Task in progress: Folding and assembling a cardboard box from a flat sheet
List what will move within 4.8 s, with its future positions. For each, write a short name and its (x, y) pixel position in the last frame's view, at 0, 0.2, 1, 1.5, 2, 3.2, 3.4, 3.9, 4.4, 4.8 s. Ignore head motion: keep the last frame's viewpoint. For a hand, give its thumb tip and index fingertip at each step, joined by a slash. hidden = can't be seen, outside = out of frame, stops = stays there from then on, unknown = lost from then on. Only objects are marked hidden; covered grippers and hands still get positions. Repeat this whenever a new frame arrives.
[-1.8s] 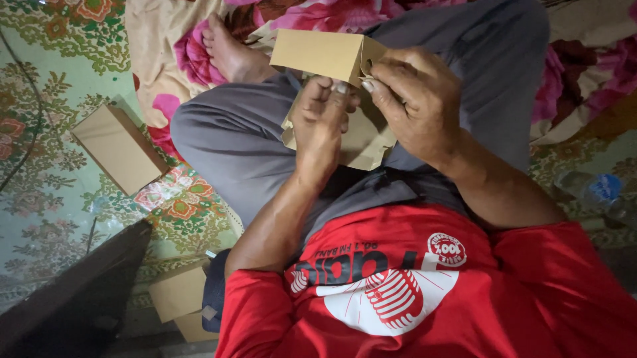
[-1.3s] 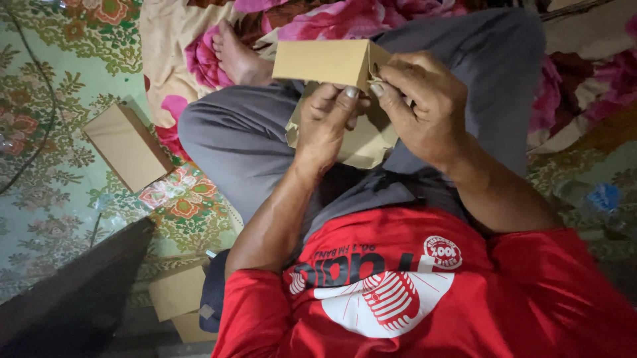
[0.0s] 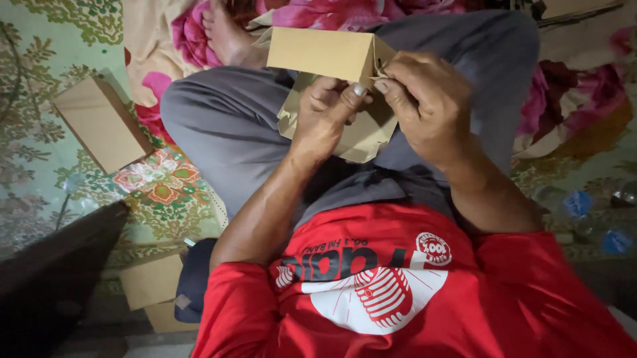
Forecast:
tan die-cut cardboard box blank: (333, 66) (333, 64) (343, 67) (349, 75) (349, 74) (359, 80) (362, 76) (356, 69) (360, 81) (349, 77)
left hand: (364, 86)/(366, 90) (361, 85)/(362, 82) (360, 89)/(364, 88) (360, 89)/(358, 98) (366, 92)/(361, 73) (350, 87)/(359, 90) (358, 88)/(360, 95) (351, 80)/(357, 84) (337, 74)/(341, 96) (308, 59)/(318, 83)
right hand: (383, 76)/(386, 70) (384, 73)/(385, 70) (401, 67)/(399, 45) (378, 84)/(378, 47) (375, 78)/(376, 44) (385, 74)/(375, 57) (383, 72)/(374, 57) (376, 73)/(371, 53) (389, 73)/(379, 55) (402, 69)/(393, 47)

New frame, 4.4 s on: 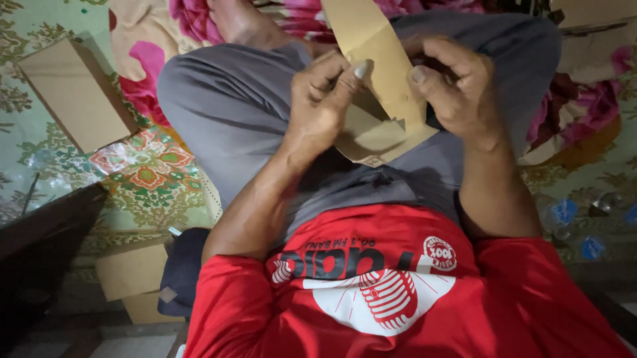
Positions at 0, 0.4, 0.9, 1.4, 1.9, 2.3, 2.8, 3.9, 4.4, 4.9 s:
tan die-cut cardboard box blank: (384, 76) (373, 70) (367, 66) (371, 70) (380, 70) (391, 71) (395, 68) (384, 56) (386, 60) (409, 54)
left hand: (364, 66)/(362, 89) (332, 45)/(338, 73) (328, 44)/(339, 66) (323, 46)/(335, 65) (344, 53)/(353, 71) (372, 75)/(373, 94) (406, 108)/(401, 96) (431, 99)/(431, 84) (420, 120)/(413, 100) (324, 48)/(313, 27)
right hand: (416, 69)/(403, 49) (433, 67)/(421, 41) (426, 67)/(425, 36) (421, 84)/(421, 44) (421, 83)/(425, 48) (397, 95)/(425, 49) (445, 43)/(454, 33) (440, 62)/(453, 20) (443, 58)/(454, 32) (485, 23)/(498, 45)

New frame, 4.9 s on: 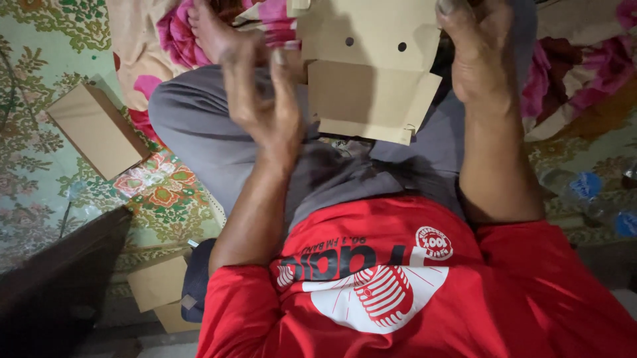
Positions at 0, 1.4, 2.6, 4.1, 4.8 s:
tan die-cut cardboard box blank: (370, 48) (301, 60) (293, 25) (360, 44) (347, 45)
left hand: (278, 57)/(264, 39) (349, 58)/(365, 20) (346, 66)/(341, 49) (367, 87)/(380, 86) (381, 96)/(382, 89)
right hand: (438, 4)/(456, 23) (369, 78)/(390, 38) (342, 86)/(355, 43) (431, 55)/(435, 81) (407, 62)/(416, 54)

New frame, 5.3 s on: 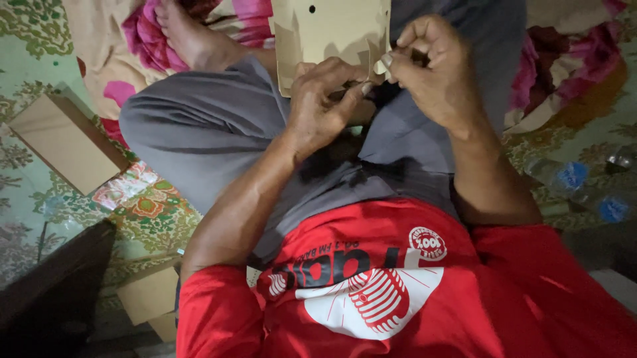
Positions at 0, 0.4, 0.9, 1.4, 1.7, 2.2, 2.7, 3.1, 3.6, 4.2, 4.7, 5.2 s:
tan die-cut cardboard box blank: (332, 30) (332, 31) (330, 27) (329, 26) (325, 25) (315, 8) (337, 23) (336, 21) (333, 23) (334, 25) (333, 26) (330, 29)
left hand: (368, 86)/(372, 80) (373, 86)/(374, 78) (368, 86)/(376, 79) (367, 99)/(370, 83) (366, 89)/(369, 75) (355, 95)/(364, 81) (365, 98)/(363, 94) (368, 97)/(370, 84) (361, 90)/(363, 88) (360, 93)/(367, 89) (363, 96)/(368, 93) (369, 93)/(373, 82)
right hand: (388, 56)/(401, 47) (384, 60)/(398, 49) (383, 63)/(391, 54) (379, 62)/(388, 58) (378, 61)/(388, 52) (381, 69)/(390, 60) (383, 83)/(389, 68) (382, 77)/(393, 53) (376, 75)/(388, 54) (379, 75)/(392, 49) (385, 76)/(392, 48) (375, 75)/(387, 51)

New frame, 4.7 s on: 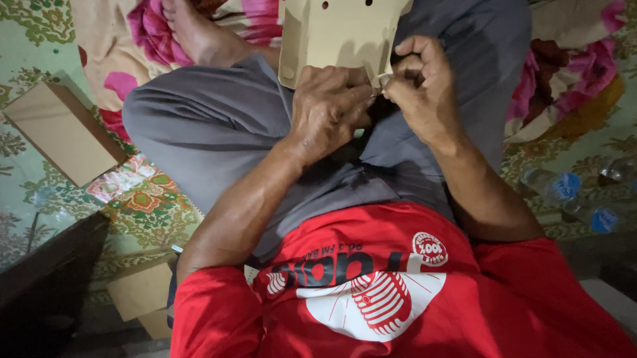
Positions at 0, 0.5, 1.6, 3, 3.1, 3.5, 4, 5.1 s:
tan die-cut cardboard box blank: (340, 30) (338, 32) (331, 34) (321, 36) (321, 38) (319, 41) stops
left hand: (368, 100)/(373, 97) (374, 97)/(378, 86) (365, 89)/(362, 91) (351, 82)/(352, 86) (350, 83)/(350, 86) (356, 89)/(352, 81) (354, 93)/(352, 76) (341, 66)/(346, 63)
right hand: (389, 81)/(398, 54) (380, 80)/(393, 57) (379, 73)/(393, 46) (373, 70)/(374, 40) (375, 71)/(373, 41) (371, 71)/(374, 44) (369, 68)/(375, 48) (360, 62)/(371, 54)

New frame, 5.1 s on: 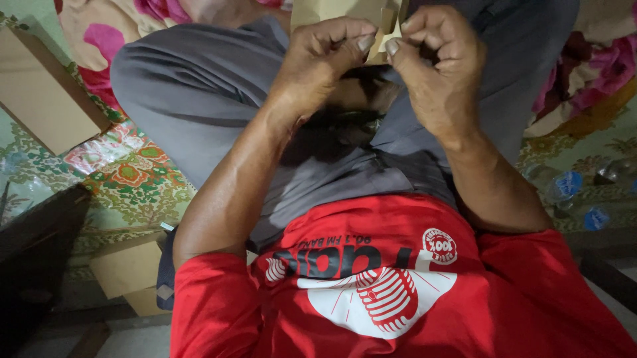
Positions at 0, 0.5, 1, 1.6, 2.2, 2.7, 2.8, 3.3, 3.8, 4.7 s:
tan die-cut cardboard box blank: (346, 9) (346, 12) (347, 13) (342, 15) outside outside outside outside outside (354, 2)
left hand: (370, 42)/(375, 39) (370, 45)/(381, 40) (366, 53)/(374, 50) (360, 54)/(360, 61) (382, 36)/(382, 44) (382, 32)/(381, 51) (383, 35)/(382, 49) (383, 39)/(380, 55) (388, 34)/(391, 44) (392, 37)/(397, 50)
right hand: (392, 39)/(407, 31) (391, 42)/(404, 35) (388, 50)/(399, 42) (387, 50)/(394, 42) (371, 60)/outside (395, 52)/(410, 10) (399, 50)/(410, 12) (408, 41)/(408, 23) (409, 39)/(407, 27) (410, 39)/(417, 18)

